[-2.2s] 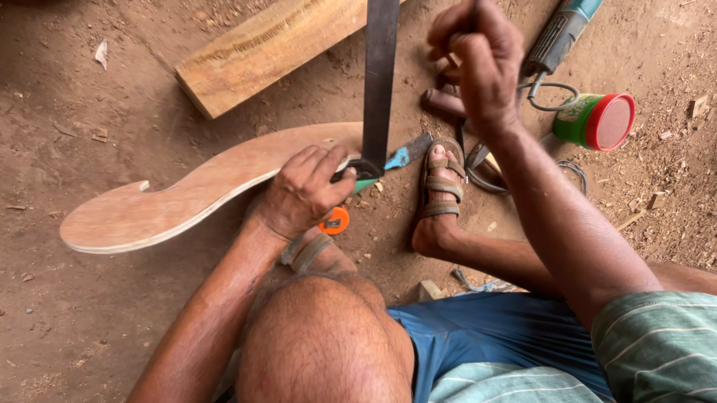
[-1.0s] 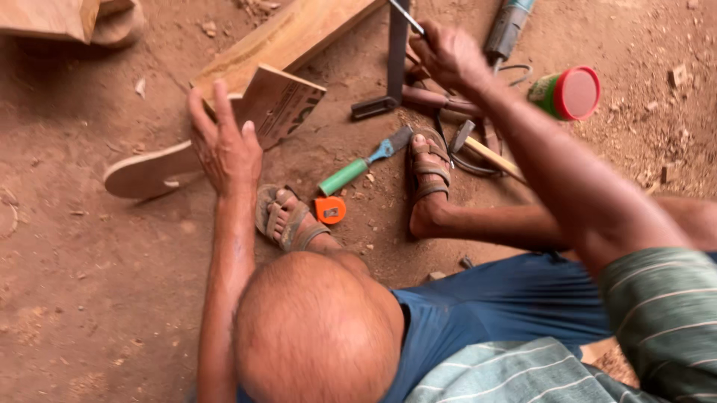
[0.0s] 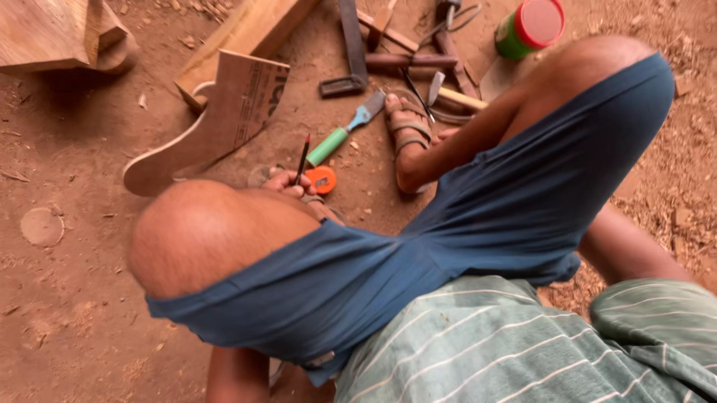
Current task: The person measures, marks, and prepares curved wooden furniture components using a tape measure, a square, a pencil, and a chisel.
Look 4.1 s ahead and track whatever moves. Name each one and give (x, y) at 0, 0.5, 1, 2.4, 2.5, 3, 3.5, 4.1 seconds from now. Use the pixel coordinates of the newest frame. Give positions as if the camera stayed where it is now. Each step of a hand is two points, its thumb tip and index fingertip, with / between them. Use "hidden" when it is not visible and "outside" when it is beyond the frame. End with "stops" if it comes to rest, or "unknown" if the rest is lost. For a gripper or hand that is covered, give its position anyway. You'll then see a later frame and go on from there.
black pencil with red tip: (303, 160) (302, 165) (297, 151) outside outside outside outside (301, 15)
green-handled chisel: (346, 130) (346, 130) (346, 130) outside (366, 13) (345, 45) (338, 54) (349, 50)
left hand: (290, 201)/(297, 198) (282, 184)/(289, 181) (295, 167)/(301, 166) outside outside outside outside outside
right hand: (491, 141)/(495, 146) (497, 129)/(500, 128) unknown

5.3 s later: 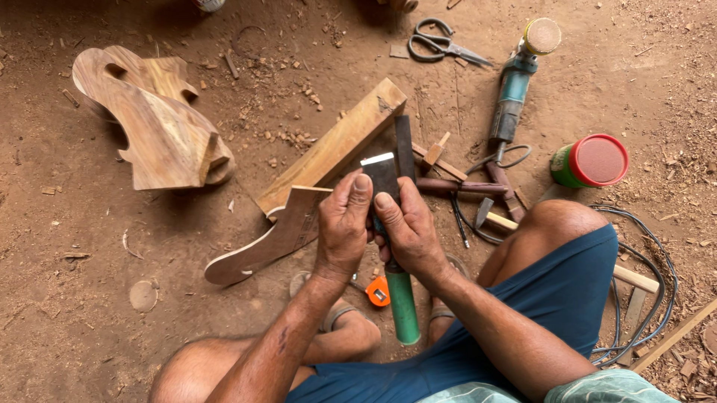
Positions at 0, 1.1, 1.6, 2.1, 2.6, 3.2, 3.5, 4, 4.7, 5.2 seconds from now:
black pencil with red tip: (358, 229) (367, 220) (367, 206) stops
left hand: (361, 179)/(376, 173) (370, 176)/(375, 166) (365, 172)/(374, 144) (373, 177)/(388, 173) (364, 172)/(379, 151) (372, 174)/(385, 166) (365, 171)/(379, 149) (372, 175)/(382, 167) (366, 174)/(380, 157) (366, 171)/(386, 155)

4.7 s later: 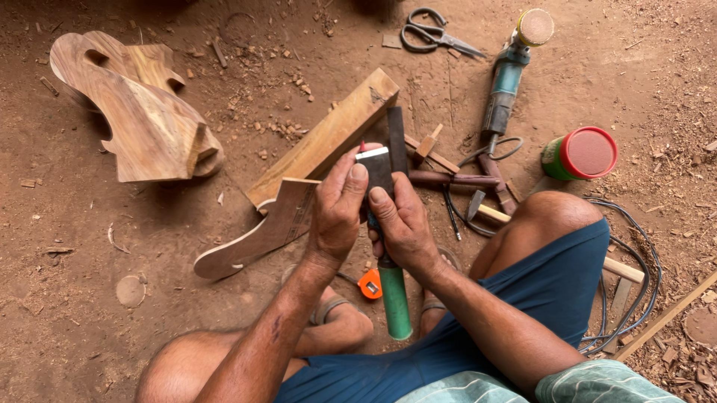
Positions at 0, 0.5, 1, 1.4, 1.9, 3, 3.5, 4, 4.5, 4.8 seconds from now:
left hand: (358, 164)/(373, 147) (358, 161)/(379, 145) (363, 167)/(377, 165) (363, 165)/(382, 162) (365, 169)/(379, 171) (367, 172)/(384, 173) (357, 164)/(373, 143) (366, 168)/(378, 166) (361, 165)/(374, 148) (369, 168)/(384, 170)

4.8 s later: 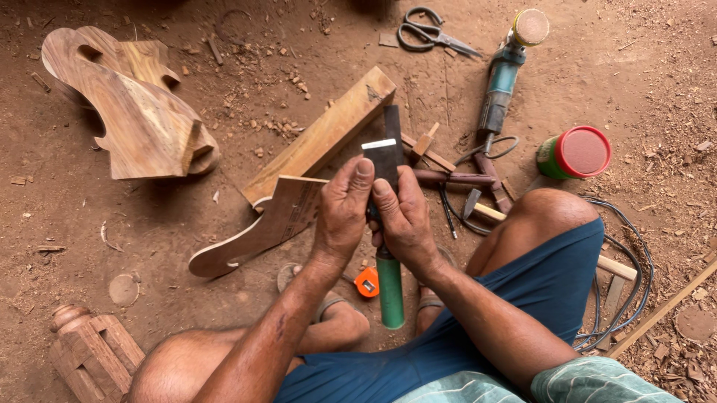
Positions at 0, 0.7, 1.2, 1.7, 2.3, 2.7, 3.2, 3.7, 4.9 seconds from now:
curved plywood template: (258, 232) (258, 232) (258, 232) (258, 232) (258, 232) (258, 232) (261, 227) (250, 261) (203, 342)
black try square: (394, 134) (394, 134) (394, 134) (390, 142) (392, 149) (391, 164) stops
black pencil with red tip: (360, 187) (362, 168) (378, 232) (421, 242) stops
green-handled chisel: (387, 237) (421, 198) outside outside (593, 151) (472, 160) (420, 213) (408, 215) (408, 215)
rectangular wooden beam: (318, 137) (318, 137) (318, 137) (318, 137) (318, 137) (318, 137) (318, 137) (318, 137) (282, 185)
left hand: (365, 164)/(380, 166) (361, 163)/(376, 161) (393, 191)/(392, 183) (406, 202)/(407, 193) (396, 188)/(393, 174) (271, 140)/(279, 126) (243, 236)/(233, 214) (223, 260)/(223, 269) (148, 174)/(153, 180)
right hand: (378, 182)/(376, 186) (432, 140)/(434, 144) outside outside (661, 133)/(638, 135) (478, 126)/(475, 115) (393, 222)/(393, 217) (371, 139)/(362, 116) (330, 157)/(306, 135)

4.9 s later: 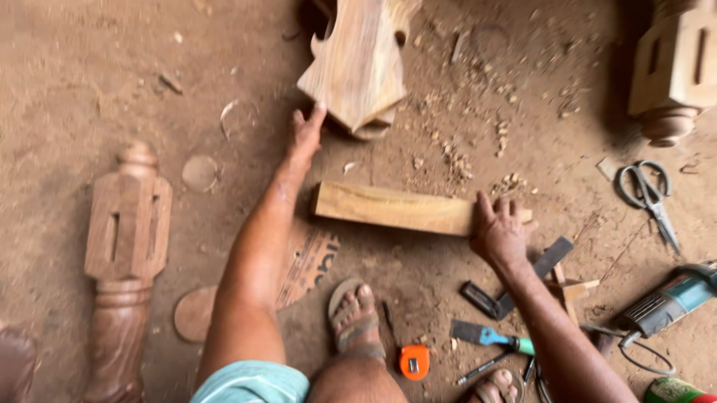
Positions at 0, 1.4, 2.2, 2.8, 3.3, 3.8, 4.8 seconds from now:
curved wooden piece with pale edge: (353, 50) (416, 199) (419, 201) (412, 201) stops
curved wooden piece with striped grain: (401, 22) (401, 22) (401, 22) (380, 72) (411, 78) (500, 133) (427, 191)
left hand: (317, 103)/(308, 107) (326, 175)/(333, 163) (332, 171)/(331, 161) (364, 104)/(360, 111) (405, 117)/(403, 118) (322, 124)/(336, 107) (340, 243)/(321, 171)
right hand: (484, 227)/(482, 191) (509, 196)/(511, 191) (499, 185)/(508, 176) (479, 183)/(507, 156) (415, 102)/(426, 74) (640, 155)/(633, 142) (528, 208)/(541, 194)

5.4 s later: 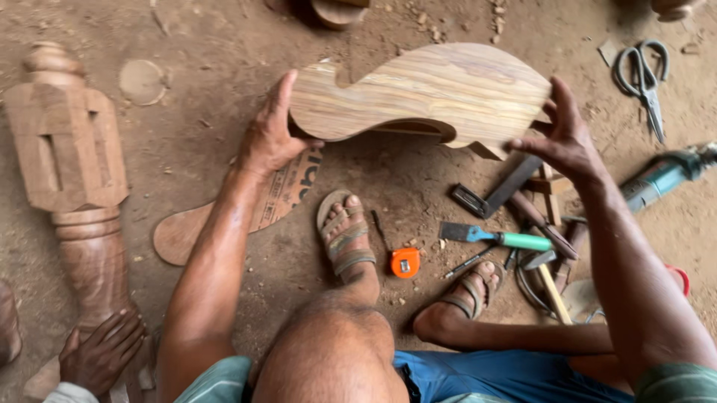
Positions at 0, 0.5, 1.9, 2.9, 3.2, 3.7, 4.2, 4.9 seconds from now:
curved wooden piece with pale edge: (414, 131) (414, 131) hidden (303, 137) (306, 132) (309, 136) (410, 130) (400, 139)
left hand: (323, 146)/(287, 70) (325, 144)/(290, 75) (323, 137)/(300, 78) (329, 147)/(291, 94) (332, 149)/(290, 91) (331, 143)/(291, 94) (327, 141)/(286, 95) (330, 153)/(294, 128)
right hand: (516, 147)/(554, 75) (521, 154)/(553, 78) (535, 125)/(541, 83) (527, 118)/(539, 84) (535, 111)/(535, 81) (529, 111)/(533, 83) (518, 114)/(526, 66) (519, 117)/(523, 71)

